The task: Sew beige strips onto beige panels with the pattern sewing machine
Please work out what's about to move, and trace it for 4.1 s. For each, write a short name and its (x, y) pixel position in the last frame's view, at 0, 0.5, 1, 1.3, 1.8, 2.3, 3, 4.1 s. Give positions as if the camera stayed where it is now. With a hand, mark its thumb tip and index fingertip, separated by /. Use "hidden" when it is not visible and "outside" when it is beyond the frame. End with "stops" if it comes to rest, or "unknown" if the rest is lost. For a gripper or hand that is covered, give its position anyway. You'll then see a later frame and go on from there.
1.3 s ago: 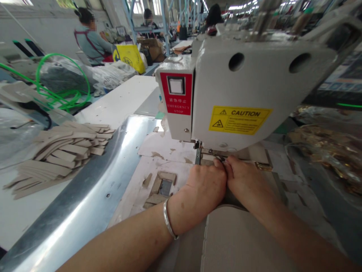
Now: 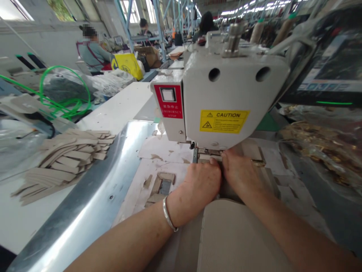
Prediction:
small metal thread snips: (250, 155) (276, 152) (243, 161) (241, 164) (242, 163) (245, 153) (237, 159) (245, 158)
beige strip with gold end: (220, 160) (230, 159) (232, 158) (231, 160) (230, 160) (232, 158) (232, 160) (235, 161)
left hand: (211, 170)/(210, 166) (206, 170)/(209, 161) (220, 161)/(218, 161) (216, 158)/(213, 160) (218, 157)/(214, 156) (222, 158)/(217, 157) (219, 158)/(218, 158) (224, 161)/(222, 160)
right hand: (225, 154)/(224, 155) (262, 152)/(269, 160) (245, 163)/(235, 164) (245, 166)/(233, 163) (244, 166)/(235, 166) (245, 156)/(244, 153) (241, 162)/(244, 165) (245, 163)/(239, 156)

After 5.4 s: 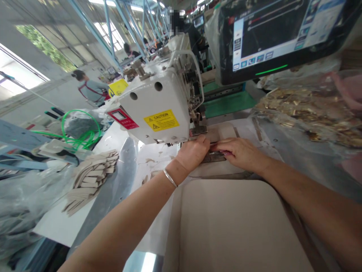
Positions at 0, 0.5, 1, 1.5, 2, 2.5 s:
beige strip with gold end: (213, 148) (211, 148) (213, 148) (210, 147) (204, 147) (209, 146)
left hand: (203, 145)/(203, 147) (198, 148)/(199, 150) (205, 147)/(204, 148) (202, 148)/(201, 151) (187, 156)/(189, 155) (196, 148)/(197, 150)

